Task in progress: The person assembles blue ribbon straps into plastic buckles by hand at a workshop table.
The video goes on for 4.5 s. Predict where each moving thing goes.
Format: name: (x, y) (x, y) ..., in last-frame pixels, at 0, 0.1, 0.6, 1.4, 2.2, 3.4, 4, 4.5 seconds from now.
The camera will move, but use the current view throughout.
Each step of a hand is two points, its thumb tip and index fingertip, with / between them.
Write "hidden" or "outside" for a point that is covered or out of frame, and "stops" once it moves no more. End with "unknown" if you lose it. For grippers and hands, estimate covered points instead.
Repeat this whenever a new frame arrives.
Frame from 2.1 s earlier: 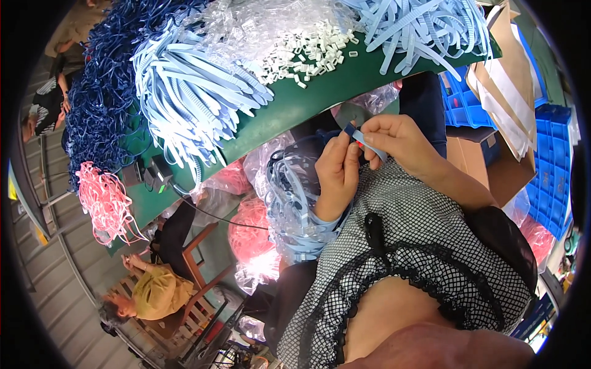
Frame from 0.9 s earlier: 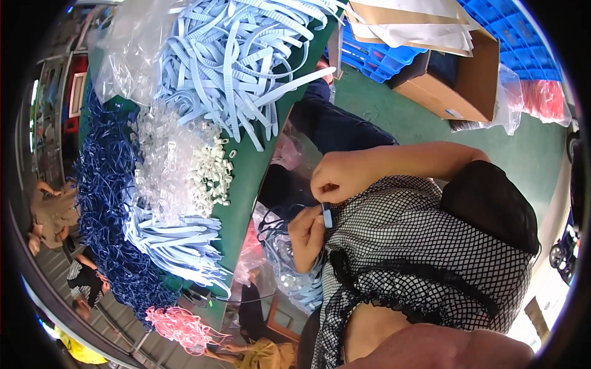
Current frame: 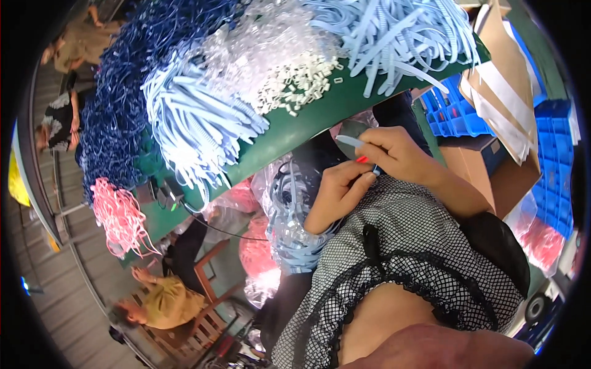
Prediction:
light blue ribbed strap: (351, 142) (346, 133) (351, 91) (326, 125) (353, 127) (346, 122) (354, 127) (343, 142)
navy blue cord loop: (377, 170) (374, 164) (364, 128) hidden (342, 158) (345, 164) hidden hidden
small white plastic loop: hidden hidden hidden (314, 126) (343, 129) (367, 121) hidden hidden
clear plastic buckle: hidden hidden hidden hidden hidden (313, 115) (325, 142) (322, 145)
left hand: (368, 174)/(369, 169) (368, 171)/(370, 168) (309, 127)/(300, 122) (315, 133)/(305, 124) (337, 133)/(341, 131) (315, 119)/(325, 111) (311, 143)/(332, 151) (306, 147)/(329, 156)
right hand: (366, 143)/(365, 145) (363, 134)/(363, 133) (358, 98)/(354, 106) (336, 125)/(340, 129) (348, 137)/(341, 124) (355, 131)/(347, 120) (366, 127)/(351, 126) (353, 143)/(343, 138)

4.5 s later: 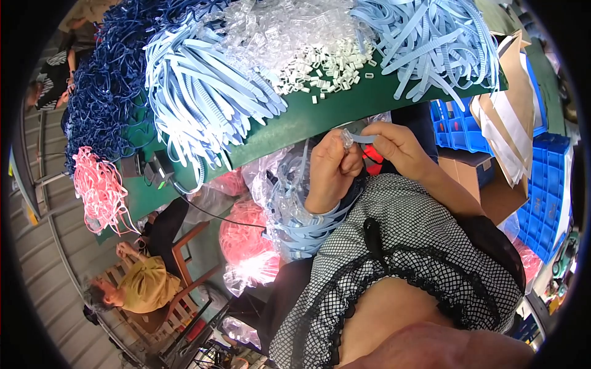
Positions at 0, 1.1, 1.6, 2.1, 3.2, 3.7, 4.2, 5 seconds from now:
light blue ribbed strap: (363, 138) (376, 150) (371, 155) (364, 156) (356, 157) (331, 191) (317, 198) hidden
navy blue cord loop: hidden hidden hidden hidden (351, 140) (370, 181) (326, 168) (300, 157)
small white plastic loop: hidden hidden hidden (363, 156) (347, 164) hidden hidden hidden
clear plastic buckle: (346, 138) (362, 155) (359, 161) hidden (332, 166) hidden hidden hidden
left hand: (331, 137)/(350, 151) (357, 154)/(362, 149) (351, 159)/(353, 164) (360, 162)/(361, 156) (335, 168)/(337, 158) (273, 172)/(286, 157) (289, 178)/(289, 163) (301, 174)/(297, 151)
right hand: (374, 141)/(363, 134) (370, 159)/(367, 147) (365, 166)/(365, 156) (372, 154)/(375, 151) (364, 152)/(361, 138) (364, 187)/(364, 175) (276, 134)/(261, 128) (331, 168)/(324, 163)

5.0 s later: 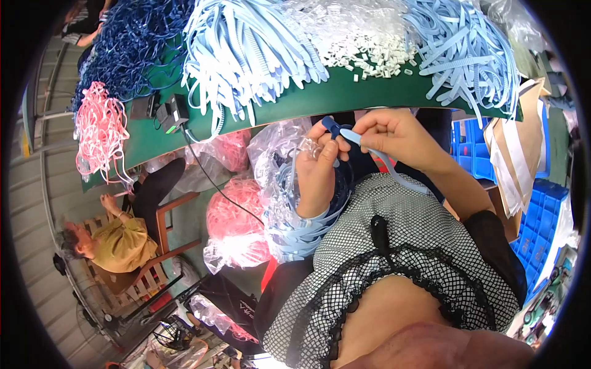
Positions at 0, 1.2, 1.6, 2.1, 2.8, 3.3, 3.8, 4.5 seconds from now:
light blue ribbed strap: hidden (313, 140) (320, 138) (364, 139) (371, 137) (361, 135) (331, 131) (332, 137)
navy blue cord loop: (331, 126) (370, 135) (373, 143) (395, 178) (392, 167) (386, 156) (370, 132) (379, 139)
light blue ribbed strap: (383, 159) (396, 164) (394, 172) (385, 187) (388, 173) (382, 163) (355, 206) (396, 172)
clear plastic buckle: (309, 147) (367, 167) (365, 169) (368, 180) (366, 170) (361, 163) (355, 163) (372, 174)
left hand: (330, 142)/(329, 121) (373, 155)/(378, 133) (375, 158)/(378, 141) (383, 181)/(388, 173) (384, 171)/(389, 164) (382, 164)/(383, 158) (375, 145)/(373, 136) (381, 154)/(384, 142)
right hand: (364, 141)/(357, 135) (384, 144)/(379, 148) (395, 145)/(388, 143) (402, 170)/(396, 173) (402, 160)/(398, 162) (403, 148)/(398, 146) (382, 149)/(377, 139) (394, 150)/(382, 150)

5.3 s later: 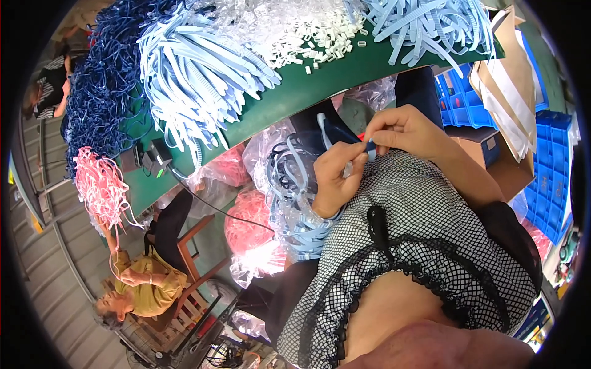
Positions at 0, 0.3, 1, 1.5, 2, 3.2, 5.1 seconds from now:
light blue ribbed strap: (324, 131) (342, 132) (335, 132) (334, 132) hidden hidden hidden
navy blue cord loop: (369, 147) (381, 157) (374, 143) (382, 139) (359, 94) hidden hidden
light blue ribbed strap: (371, 155) (375, 165) (349, 104) (367, 92) (412, 74) (374, 111) (367, 120)
clear plastic buckle: (348, 170) (352, 167) (343, 156) (353, 151) (303, 88) (321, 136) (344, 120)
small white plastic loop: (307, 70) (307, 70) (307, 70) (307, 70) (307, 70) (354, 117) hidden
left hand: (363, 155)/(363, 146) (369, 163)/(373, 155) (359, 153)/(363, 147) (369, 148)/(370, 137) (310, 82)/(302, 71) (347, 118)/(351, 119) (330, 116)/(345, 126)
right hand: (376, 138)/(369, 136) (386, 148)/(382, 146) (376, 92)/(369, 93) (374, 82)/(372, 74) (417, 56)/(405, 57) (360, 114)/(360, 99) (362, 127)/(358, 115)

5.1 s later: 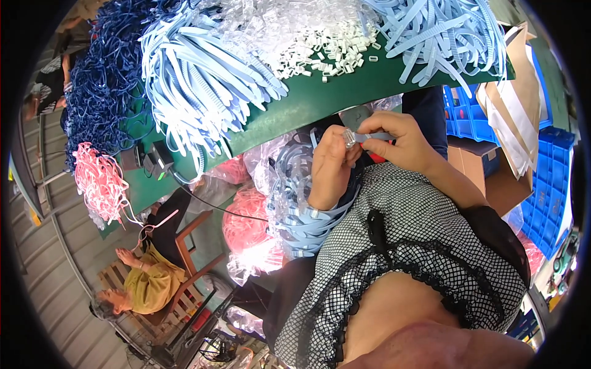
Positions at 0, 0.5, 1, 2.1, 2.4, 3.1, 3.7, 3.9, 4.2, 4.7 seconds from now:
navy blue cord loop: hidden hidden (356, 114) (367, 112) (370, 112) (367, 115) (365, 117) (350, 117) (355, 113) (359, 109)
light blue ribbed strap: (371, 137) (362, 138) (372, 140) (374, 148) (369, 151) (376, 156) (368, 143) (363, 129) (371, 141) (370, 148)
clear plastic buckle: (349, 137) (347, 141) (362, 142) (360, 157) (361, 160) (366, 162) (362, 161) (361, 160) (359, 160) (353, 157)
left hand: (336, 134)/(350, 142) (332, 137)/(351, 141) (360, 147)/(360, 143) (356, 152)/(359, 153) (356, 157)/(368, 151) (359, 161)/(369, 155) (360, 156)/(360, 151) (366, 157)/(361, 151) (372, 155)/(364, 147) (364, 160)/(361, 141)
right hand: (366, 144)/(363, 131) (363, 146)/(358, 135) (375, 145)/(378, 140) (371, 158)/(366, 146) (374, 162)/(366, 147) (377, 166)/(374, 152) (376, 149)/(374, 139) (377, 148)/(375, 145) (377, 152)/(380, 147) (380, 142)/(379, 137)

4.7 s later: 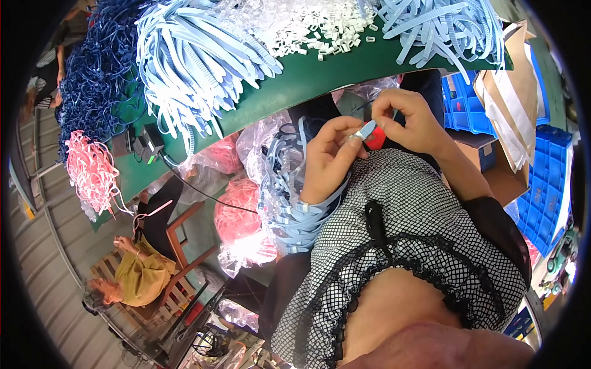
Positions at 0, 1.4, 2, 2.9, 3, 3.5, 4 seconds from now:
light blue ribbed strap: (368, 129) (342, 135) (316, 221) hidden hidden hidden hidden
clear plastic buckle: (349, 138) (334, 150) hidden hidden hidden hidden hidden
small white plastic loop: (359, 135) (339, 139) hidden hidden hidden hidden hidden
navy blue cord loop: hidden hidden hidden (362, 50) (377, 54) outside (408, 117)
left hand: (361, 142)/(357, 122) (326, 151)/(339, 152) (250, 245)/(242, 238) (320, 81)/(312, 57) (328, 73)/(318, 50) (327, 56)/(317, 32) (392, 125)/(390, 96)
right hand: (378, 124)/(377, 118) (347, 149)/(336, 136) outside (384, 52)/(371, 39) (396, 61)/(384, 47) outside (405, 128)/(397, 117)

